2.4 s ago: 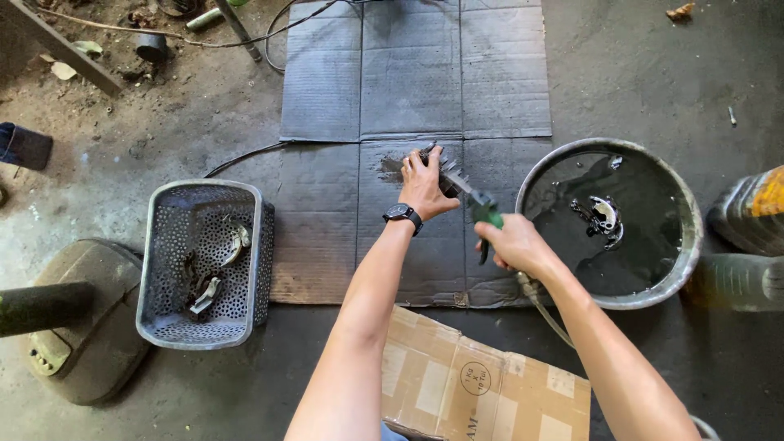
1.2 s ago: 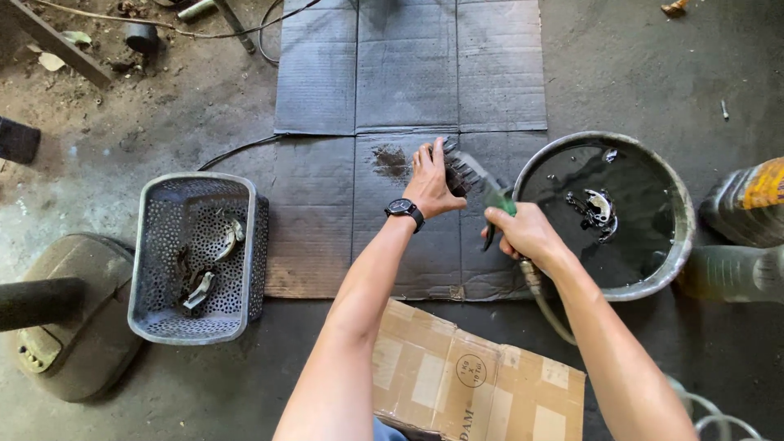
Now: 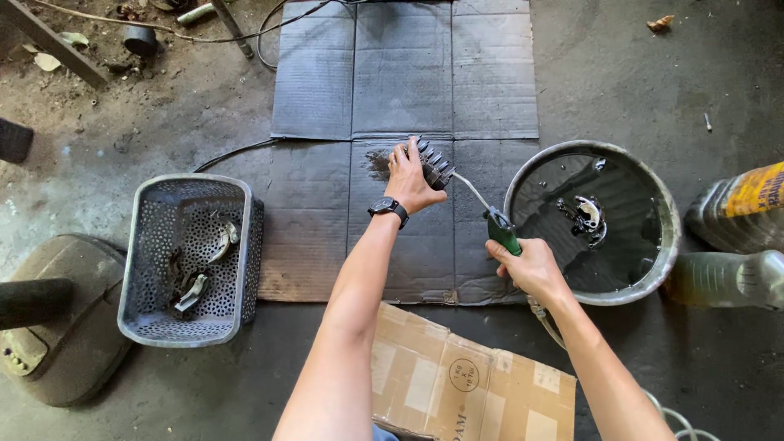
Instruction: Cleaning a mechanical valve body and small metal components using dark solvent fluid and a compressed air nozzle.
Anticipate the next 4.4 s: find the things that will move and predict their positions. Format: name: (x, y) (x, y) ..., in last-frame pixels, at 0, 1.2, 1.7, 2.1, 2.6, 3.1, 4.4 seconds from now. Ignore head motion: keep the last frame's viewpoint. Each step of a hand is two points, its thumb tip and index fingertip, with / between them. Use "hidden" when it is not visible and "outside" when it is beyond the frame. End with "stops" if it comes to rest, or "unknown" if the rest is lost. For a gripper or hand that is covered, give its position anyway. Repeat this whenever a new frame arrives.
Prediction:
dark ribbed metal valve body: (429, 164) (414, 165) (432, 168) (449, 169) (424, 173) (425, 175) (421, 159)
green air blow gun with coiled hose: (500, 229) (484, 238) (472, 231) (473, 228) (495, 229) (496, 230) (502, 233)
left hand: (441, 195)/(410, 135) (435, 170)/(388, 154) (446, 163)/(435, 177) (466, 162)/(457, 179) (438, 147)/(431, 165) (438, 151)/(430, 167) (437, 161)/(416, 154)
right hand: (488, 244)/(493, 259) (475, 254)/(490, 258) (471, 246)/(487, 251) (470, 244)/(485, 249) (488, 246)/(493, 243) (486, 245)/(493, 241) (490, 247)/(499, 261)

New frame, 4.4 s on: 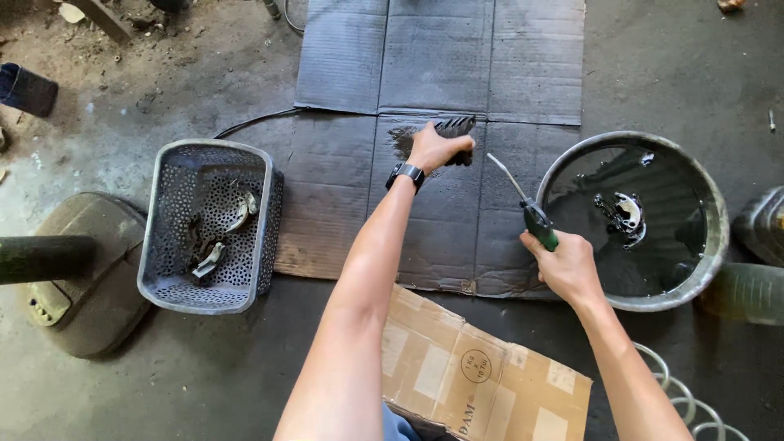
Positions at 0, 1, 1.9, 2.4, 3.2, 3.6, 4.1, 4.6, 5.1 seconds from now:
dark ribbed metal valve body: (453, 138) (447, 168) (442, 155) (447, 148) (447, 157) (446, 155) (440, 154) (445, 145) (455, 150)
green air blow gun with coiled hose: (537, 223) (519, 206) (511, 224) (512, 221) (513, 202) (519, 203) (521, 220) (514, 233) (535, 196)
left hand: (471, 142)/(447, 132) (458, 167)/(455, 150) (450, 142)/(448, 145) (447, 139)/(449, 147) (449, 147)/(445, 156) (449, 143)/(449, 151) (449, 139)/(445, 146) (442, 130)/(451, 141) (461, 182)/(443, 115)
right hand: (522, 238)/(530, 252) (513, 228)/(521, 230) (506, 238)/(514, 239) (505, 240)/(514, 241) (505, 219)/(516, 221) (507, 221)/(519, 226) (506, 239)/(519, 240) (504, 249)/(517, 253) (520, 218)/(530, 227)

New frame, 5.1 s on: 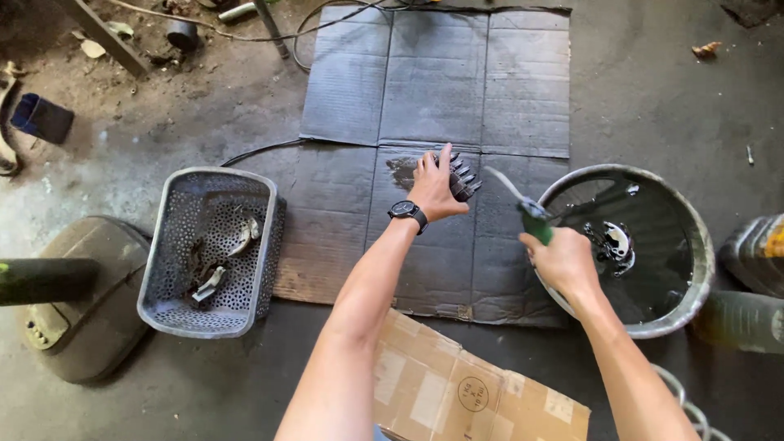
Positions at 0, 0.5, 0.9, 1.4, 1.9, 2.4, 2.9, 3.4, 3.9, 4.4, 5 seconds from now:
dark ribbed metal valve body: (457, 176) (440, 165) (492, 143) (578, 193) (600, 229) (605, 231) (603, 230) (602, 231) (604, 228) (610, 232) (613, 231)
green air blow gun with coiled hose: (534, 220) (523, 291) (493, 326) (556, 350) stops
clear plastic bottle with green cap: (745, 322) (745, 322) (745, 322) (744, 292) (753, 306) outside outside outside outside outside outside
left hand: (463, 206)/(445, 144) (458, 189)/(429, 143) (508, 166)/(474, 112) (591, 221)/(561, 159) (595, 265)/(592, 193) (596, 269)/(591, 197) (598, 268)/(589, 196) (599, 266)/(586, 195) (600, 262)/(585, 194) (610, 267)/(598, 195) (618, 263)/(599, 194)
right hand: (520, 241)/(531, 251) (513, 306)/(529, 287) (500, 342)/(505, 315) (719, 297)/outside (727, 294)/(717, 259) (770, 284)/(758, 251) outside/(775, 278) (776, 306)/(769, 294) (777, 316)/(757, 299) (768, 302)/(755, 289) (767, 313)/(760, 298)

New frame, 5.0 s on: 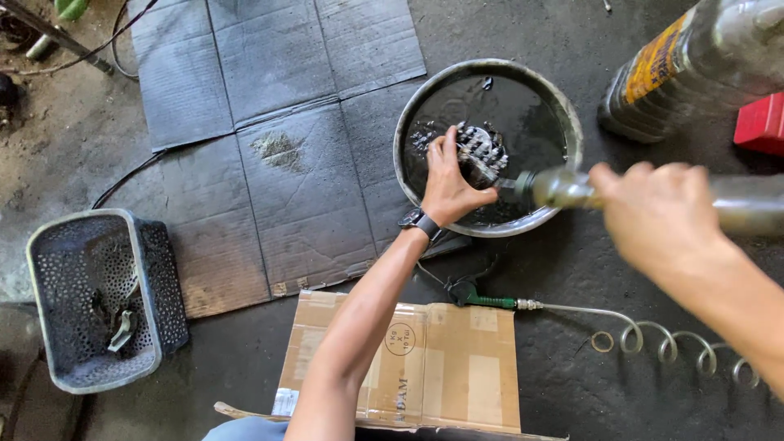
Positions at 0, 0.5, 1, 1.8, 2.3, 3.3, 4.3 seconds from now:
dark ribbed metal valve body: (477, 159) (481, 161) (477, 149) (473, 151) (479, 151) (458, 157) (526, 81)
clear plastic bottle with green cap: (662, 197) (683, 190) (689, 208) (687, 224) (673, 236) (679, 218) (646, 176)
left hand: (492, 190)/(449, 125) (496, 196)/(457, 129) (488, 165)/(459, 132) (479, 158)/(460, 135) (478, 135)/(482, 141) (454, 148)/(462, 149) (534, 127)/(499, 14)
right hand: (621, 197)/(614, 184) (631, 189)/(615, 173) (631, 205)/(618, 191) (632, 215)/(621, 201) (620, 226)/(612, 214) (636, 211)/(622, 193) (608, 212)/(650, 204)

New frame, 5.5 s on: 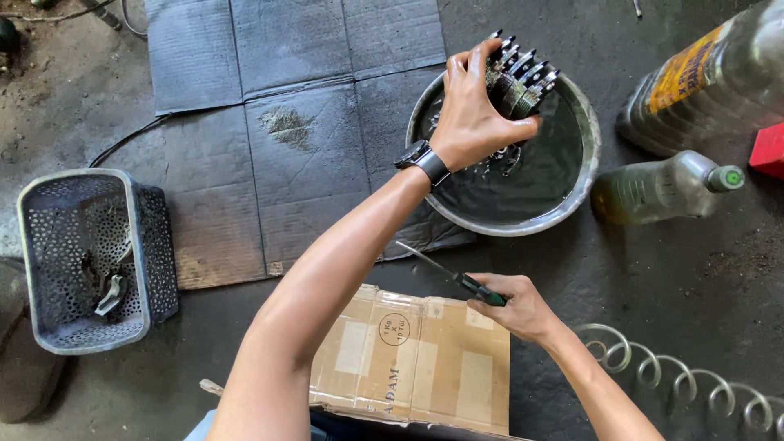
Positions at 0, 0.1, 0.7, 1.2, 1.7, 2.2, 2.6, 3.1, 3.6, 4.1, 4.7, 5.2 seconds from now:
dark ribbed metal valve body: (518, 81) (517, 80) (502, 66) (324, 115) (324, 135) (331, 134) (331, 135) (334, 136) (338, 134) (347, 138) (356, 140) (347, 148)
green air blow gun with coiled hose: (478, 288) (476, 283) (473, 274) (442, 189) (395, 178) (387, 183) (393, 180) (395, 164) (392, 174) (397, 163) (395, 160) (401, 168)
left hand: (532, 121)/(497, 39) (530, 120)/(493, 39) (528, 88)/(481, 39) (344, 141)/(304, 84) (349, 160)/(310, 110) (353, 164)/(315, 110) (352, 165)/(317, 109) (357, 166)/(323, 107) (359, 167)/(326, 108) (366, 172)/(328, 102) (370, 177)/(330, 108) (366, 181)/(335, 107)
right hand: (469, 305)/(471, 291) (469, 299)/(467, 279) (466, 289)/(462, 272) (437, 205)/(430, 218) (386, 200)/(402, 222) (383, 192)/(399, 216) (386, 188)/(400, 213) (383, 183)/(394, 209) (383, 183)/(395, 210) (384, 175)/(397, 201) (386, 172)/(395, 196) (394, 182)/(400, 201)

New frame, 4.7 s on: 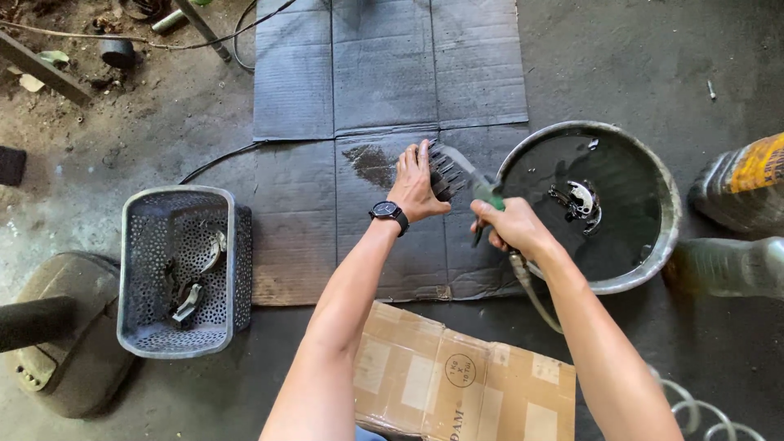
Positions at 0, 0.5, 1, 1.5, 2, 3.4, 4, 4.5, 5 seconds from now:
dark ribbed metal valve body: (440, 172) (432, 177) (442, 178) (451, 173) (422, 163) (407, 159) (421, 165) (411, 168) (405, 164)
green air blow gun with coiled hose: (488, 195) (495, 203) (506, 205) (496, 203) (506, 208) (477, 231) (463, 230) (482, 232) (486, 218)
left hand: (446, 206)/(421, 139) (442, 210)/(430, 139) (453, 210)/(439, 138) (463, 207)/(442, 132) (435, 193)/(406, 130) (422, 148)/(404, 151) (432, 149)/(428, 165) (423, 143)/(412, 161) (413, 137)/(411, 150)
right hand: (475, 205)/(478, 228) (485, 215)/(484, 233) (492, 215)/(489, 236) (484, 213)/(489, 239) (491, 220)/(493, 237) (471, 244)/(486, 245) (461, 242)/(481, 245) (469, 252)/(478, 257) (474, 236)/(483, 237)

